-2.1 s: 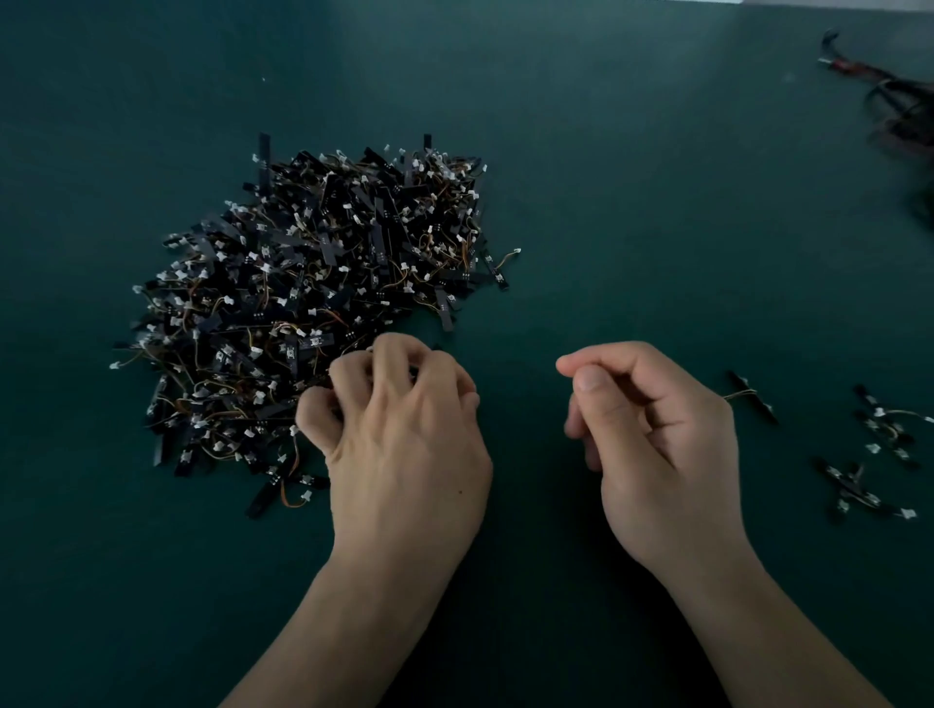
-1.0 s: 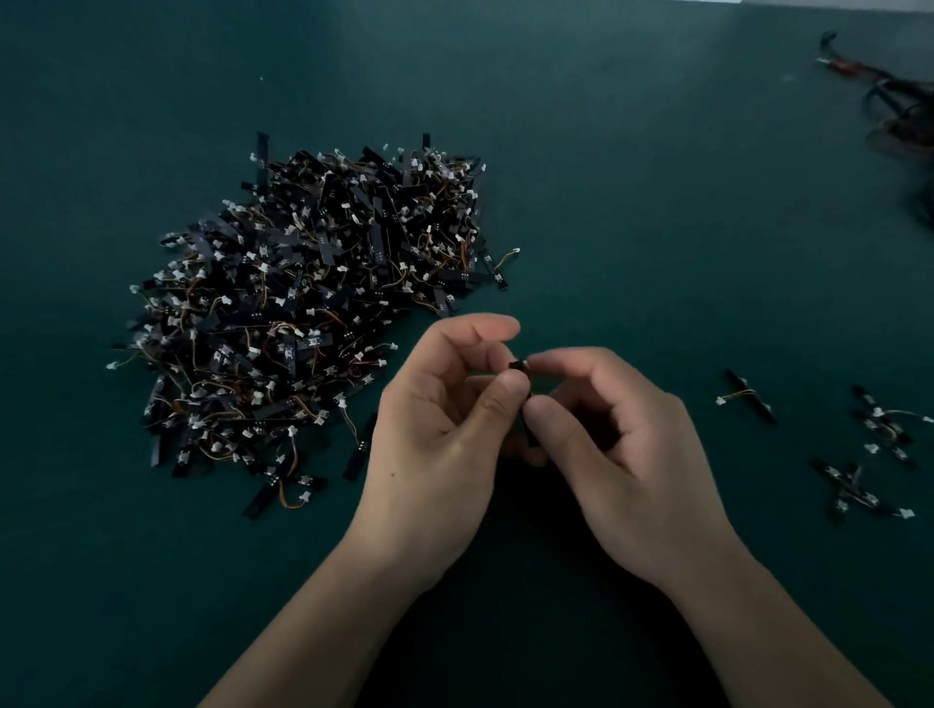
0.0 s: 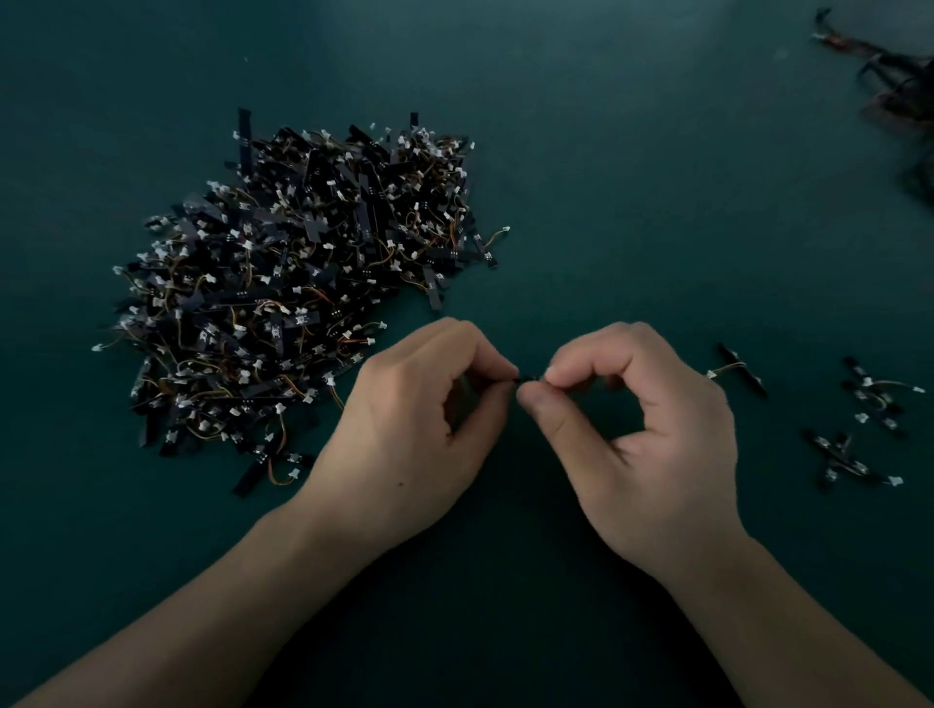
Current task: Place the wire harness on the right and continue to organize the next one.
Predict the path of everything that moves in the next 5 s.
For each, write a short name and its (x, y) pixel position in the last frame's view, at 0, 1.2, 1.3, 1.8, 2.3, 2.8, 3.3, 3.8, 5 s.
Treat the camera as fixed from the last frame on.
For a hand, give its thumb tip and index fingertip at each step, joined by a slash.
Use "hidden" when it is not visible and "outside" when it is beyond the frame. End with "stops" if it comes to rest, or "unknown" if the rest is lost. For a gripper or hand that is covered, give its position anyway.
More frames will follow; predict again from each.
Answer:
black strip wire harness: (525, 380) (544, 392) (539, 392) (544, 401) (537, 403) (534, 411) (811, 370) (833, 427) (833, 427)
left hand: (497, 381)/(499, 378) (514, 386)/(484, 434) (506, 383)/(480, 433) (510, 389)/(482, 437) (507, 388)/(478, 435) (498, 390)/(471, 436) (468, 375)/(462, 326) (447, 390)/(497, 347) (417, 372)/(488, 347)
right hand: (532, 378)/(554, 382) (561, 384)/(551, 413) (553, 384)/(548, 416) (560, 393)/(559, 423) (554, 397)/(555, 429) (548, 411)/(568, 450) (599, 361)/(540, 360) (560, 367)/(524, 395) (585, 343)/(584, 356)

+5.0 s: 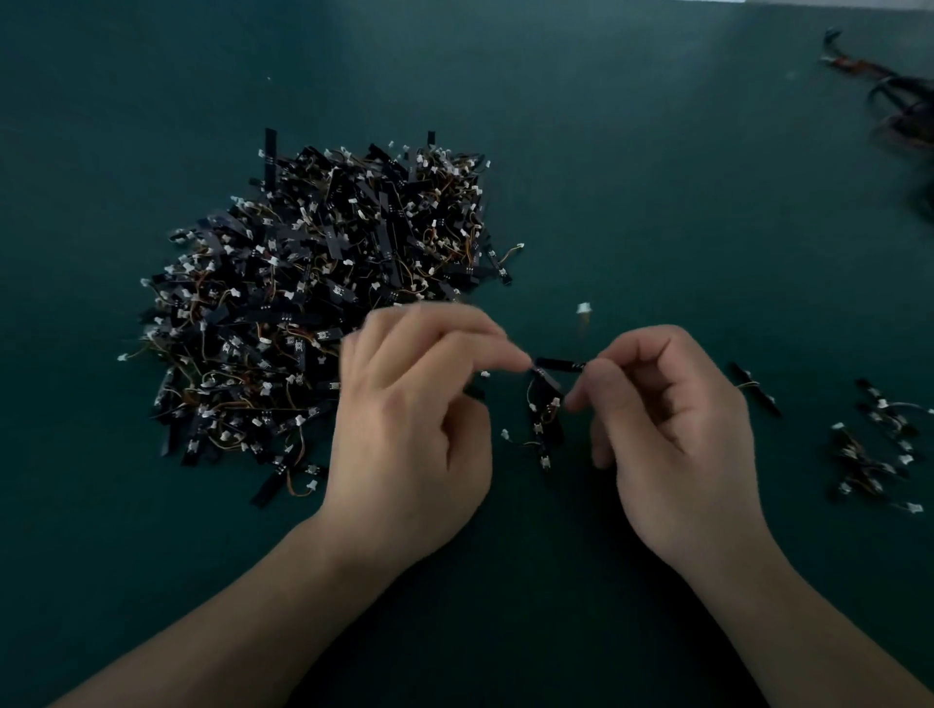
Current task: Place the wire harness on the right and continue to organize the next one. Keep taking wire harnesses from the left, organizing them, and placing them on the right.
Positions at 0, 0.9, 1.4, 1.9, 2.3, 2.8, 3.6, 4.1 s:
black strip wire harness: (543, 409) (568, 406) (557, 410) (557, 413) (561, 420) (554, 420) (553, 416) (546, 432)
black strip wire harness: (562, 365) (590, 332) stops
left hand: (435, 388)/(506, 364) (533, 394)/(548, 407) (537, 394)/(518, 446) (534, 397)/(478, 453) (536, 405)/(487, 461) (527, 407)/(478, 461) (526, 399)/(484, 459) (524, 382)/(513, 452)
right hand: (602, 363)/(601, 376) (590, 404)/(586, 395) (580, 384)/(595, 460) (577, 402)/(583, 466) (580, 405)/(579, 468) (571, 401)/(568, 465) (573, 405)/(568, 462) (551, 440)/(604, 508)

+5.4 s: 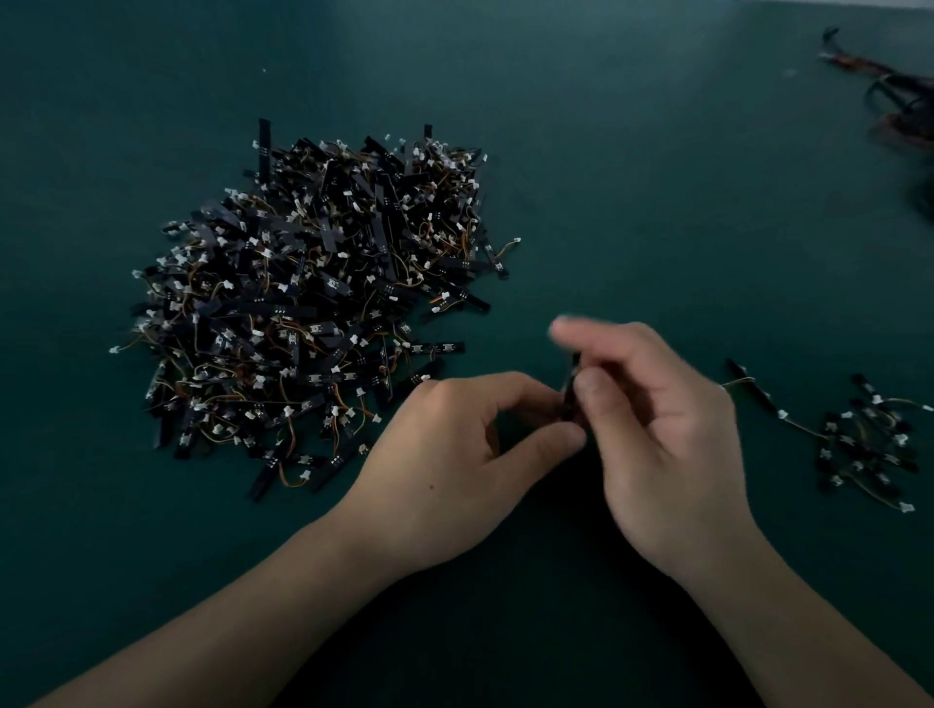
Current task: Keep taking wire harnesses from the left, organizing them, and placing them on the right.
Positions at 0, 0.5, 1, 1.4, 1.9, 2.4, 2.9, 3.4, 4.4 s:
black strip wire harness: (572, 388) (539, 385) (537, 389) (534, 395) (546, 403) (537, 409) (633, 339) (749, 383) (749, 383)
black strip wire harness: (435, 347) (435, 347) (435, 347) (435, 347) (435, 347) (435, 347) (454, 359) (469, 367) (562, 372)
left hand: (573, 427)/(568, 422) (513, 382)/(506, 414) (522, 377)/(515, 407) (520, 379)/(508, 408) (529, 391)/(518, 420) (516, 407)/(507, 434) (459, 351)/(475, 314) (434, 398)/(485, 348) (491, 373)/(531, 377)
right hand: (590, 370)/(562, 325) (555, 378)/(530, 406) (559, 388)/(537, 427) (551, 396)/(532, 435) (568, 392)/(557, 440) (561, 404)/(566, 453) (607, 382)/(574, 450) (577, 381)/(537, 374) (593, 351)/(577, 418)

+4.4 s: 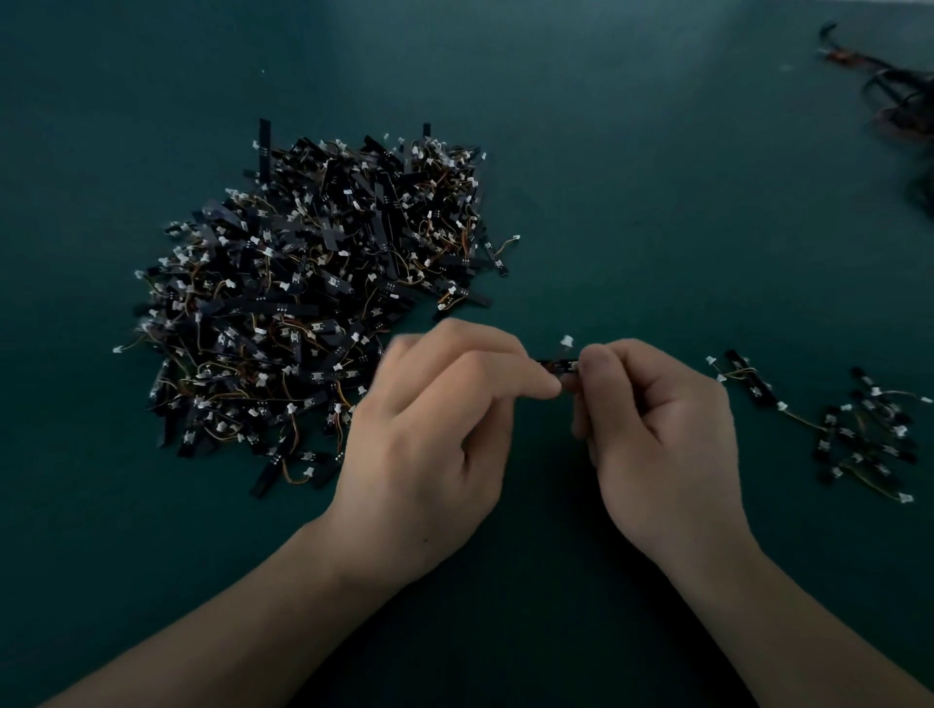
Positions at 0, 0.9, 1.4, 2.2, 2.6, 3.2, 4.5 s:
black strip wire harness: (562, 366) (580, 339) (577, 342) (544, 377) (548, 377) (540, 390) hidden
left hand: (492, 368)/(531, 371) (522, 438)/(547, 431) (549, 437)/(549, 358) (546, 401)/(530, 435) (523, 367)/(530, 419) (511, 380)/(509, 434) (488, 359)/(498, 351)
right hand: (592, 346)/(577, 412) (631, 328)/(589, 377) (632, 329)/(589, 377) (590, 352)/(574, 419) (586, 359)/(568, 414) (568, 387)/(569, 438) (539, 384)/(539, 329)

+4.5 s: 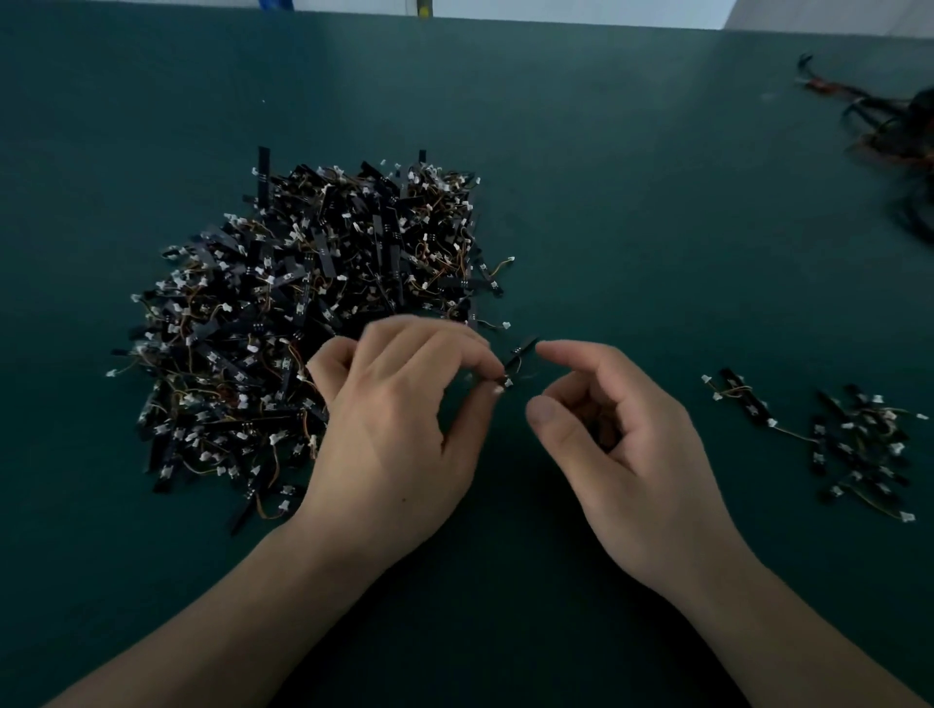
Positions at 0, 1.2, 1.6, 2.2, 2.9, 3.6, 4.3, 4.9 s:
black strip wire harness: hidden (532, 380) (534, 396) (532, 409) (534, 414) (642, 409) (777, 402) (777, 402)
black strip wire harness: (517, 356) (516, 353) (516, 353) (516, 353) (516, 353) (516, 353) (530, 418) (538, 403)
left hand: (484, 379)/(494, 372) (502, 390)/(503, 409) (498, 378)/(510, 382) (504, 384)/(503, 426) (503, 392)/(509, 427) (540, 432)/(532, 369) (515, 395)/(520, 370) (495, 394)/(479, 449)
right hand: (536, 404)/(535, 349) (555, 396)/(561, 347) (564, 388)/(539, 402) (556, 401)/(545, 445) (560, 407)/(558, 454) (604, 375)/(589, 319) (544, 398)/(545, 451) (582, 405)/(559, 454)

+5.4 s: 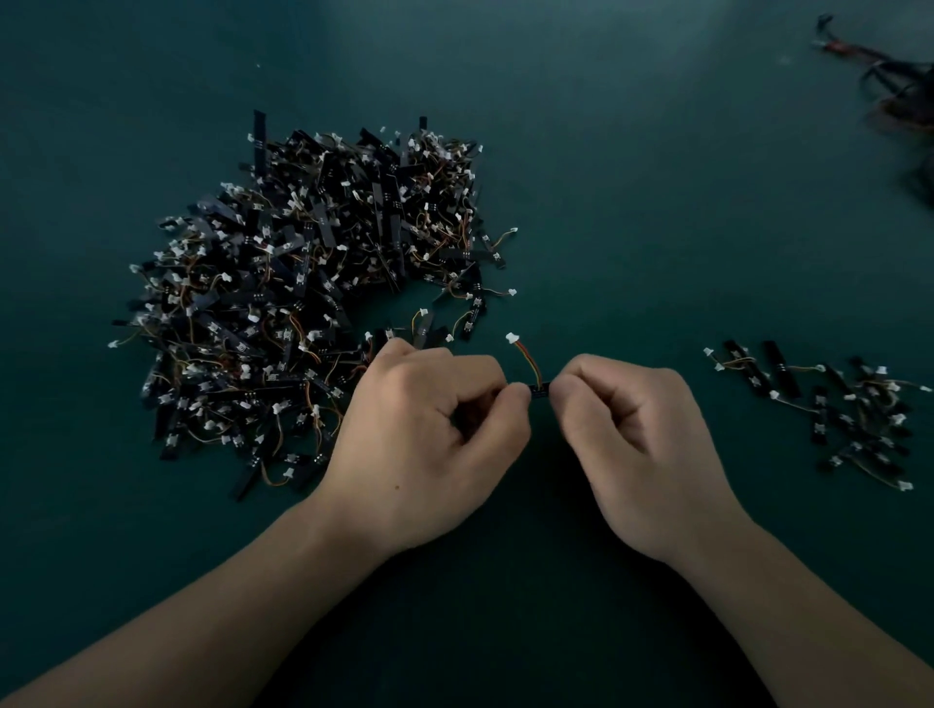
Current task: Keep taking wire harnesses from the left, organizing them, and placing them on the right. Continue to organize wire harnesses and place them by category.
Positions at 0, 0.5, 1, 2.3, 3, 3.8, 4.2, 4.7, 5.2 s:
black strip wire harness: (541, 390) (542, 397) (570, 389) (757, 415) stops
black strip wire harness: hidden hidden hidden (543, 371) (555, 381) (540, 388) stops
left hand: (507, 377)/(461, 433) (507, 375)/(456, 434) (519, 371)/(526, 369) (526, 367)/(515, 344) (525, 375)/(535, 388) (504, 365)/(503, 414) (499, 370)/(498, 421) stops
right hand: (561, 381)/(586, 444) (563, 386)/(579, 447) (593, 387)/(634, 459) (579, 356)/(545, 348) (580, 387)/(537, 353) (564, 381)/(571, 436) (559, 385)/(572, 441) (565, 383)/(575, 440) (569, 387)/(579, 443)

